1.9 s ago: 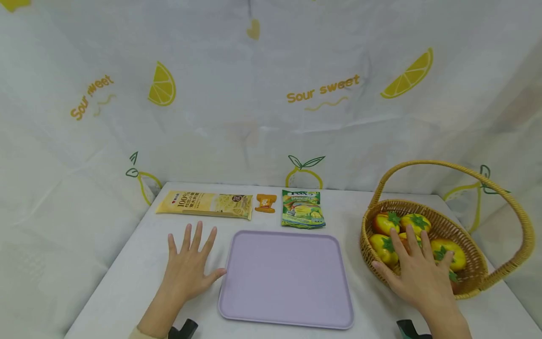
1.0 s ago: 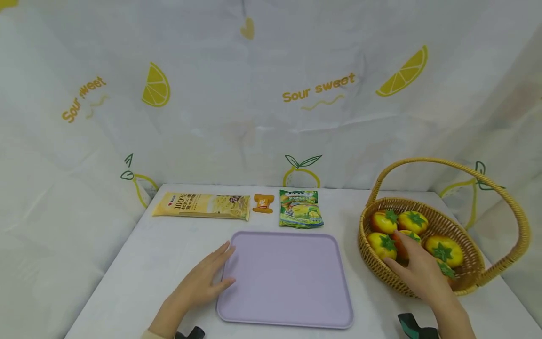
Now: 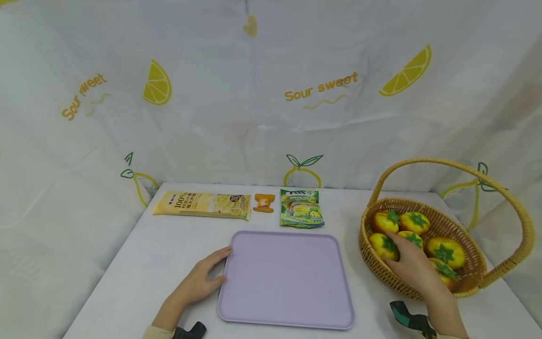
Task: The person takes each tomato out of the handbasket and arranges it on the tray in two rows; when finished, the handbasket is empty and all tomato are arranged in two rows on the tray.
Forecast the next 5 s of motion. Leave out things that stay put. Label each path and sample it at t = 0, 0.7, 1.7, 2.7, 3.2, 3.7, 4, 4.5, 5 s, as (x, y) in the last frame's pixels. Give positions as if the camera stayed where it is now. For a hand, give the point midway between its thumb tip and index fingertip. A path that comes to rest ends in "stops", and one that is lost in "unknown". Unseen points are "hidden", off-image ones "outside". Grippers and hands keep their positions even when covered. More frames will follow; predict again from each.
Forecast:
yellow-red tomato: (384, 247) (387, 242) (348, 246) (272, 242) (256, 239) stops
right hand: (392, 248) (393, 242) (353, 245) (275, 242) (259, 239) (259, 235) (259, 235) (259, 235) (263, 233)

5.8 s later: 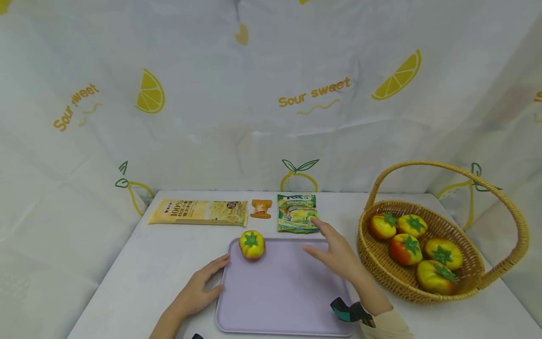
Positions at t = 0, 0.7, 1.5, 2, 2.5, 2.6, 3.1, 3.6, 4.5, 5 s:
yellow-red tomato: (405, 250) (405, 250) (404, 249) (405, 248) (407, 245) (408, 243) (403, 240) (384, 239) (304, 234) (285, 240)
right hand: (314, 234) (395, 235) (411, 240) (411, 245) (413, 240) (414, 239) (408, 234) (387, 232) (306, 232) (286, 237)

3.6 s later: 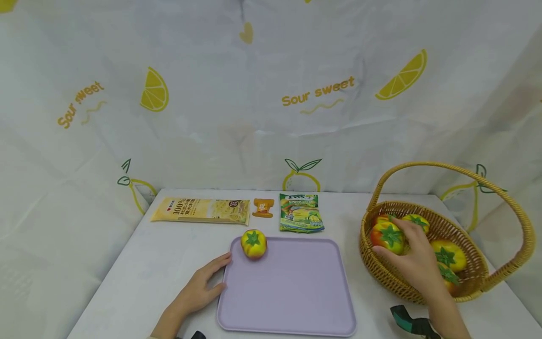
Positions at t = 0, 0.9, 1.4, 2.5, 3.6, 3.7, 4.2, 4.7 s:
yellow-red tomato: (387, 239) (306, 234) (287, 239) (287, 243) stops
right hand: (390, 233) (308, 231) (288, 236) (287, 241) (303, 228) (308, 225) (359, 209) (415, 200)

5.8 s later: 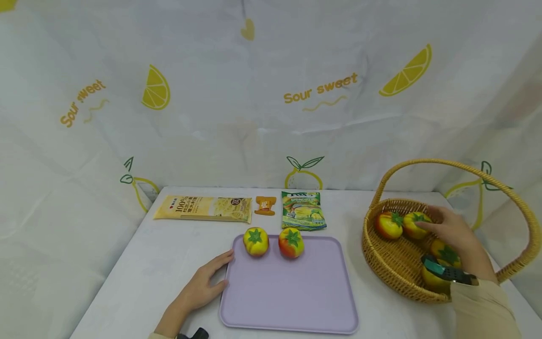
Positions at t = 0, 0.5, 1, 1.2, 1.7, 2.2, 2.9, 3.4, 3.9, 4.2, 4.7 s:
yellow-red tomato: (417, 226) (417, 226) (417, 225) (417, 224) (419, 215) (415, 212) (372, 218) (342, 231) (325, 241) stops
right hand: (431, 214) (427, 218) (426, 221) (426, 221) (428, 210) (422, 208) (381, 216) (349, 231) (331, 240) stops

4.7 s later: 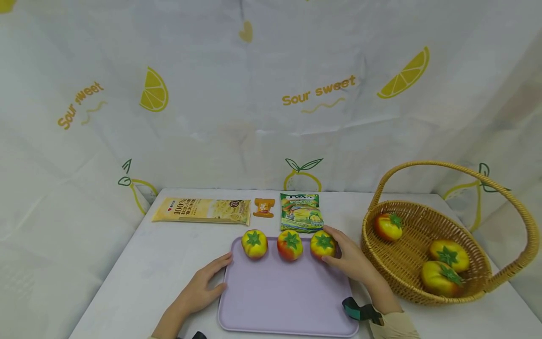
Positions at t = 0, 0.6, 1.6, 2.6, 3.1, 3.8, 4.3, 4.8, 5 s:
right hand: (329, 243) (329, 243) (332, 241) (393, 209) (408, 202) (399, 218) (398, 223) (398, 220) (398, 215)

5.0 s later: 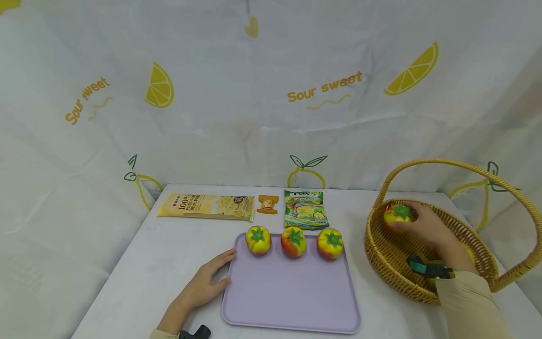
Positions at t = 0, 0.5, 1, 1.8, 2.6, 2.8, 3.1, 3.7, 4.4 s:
yellow-red tomato: (399, 218) (399, 211) (383, 218) (312, 255) (261, 271) (255, 276) (252, 279) stops
right hand: (403, 214) (406, 206) (389, 216) (313, 252) (262, 269) (256, 273) stops

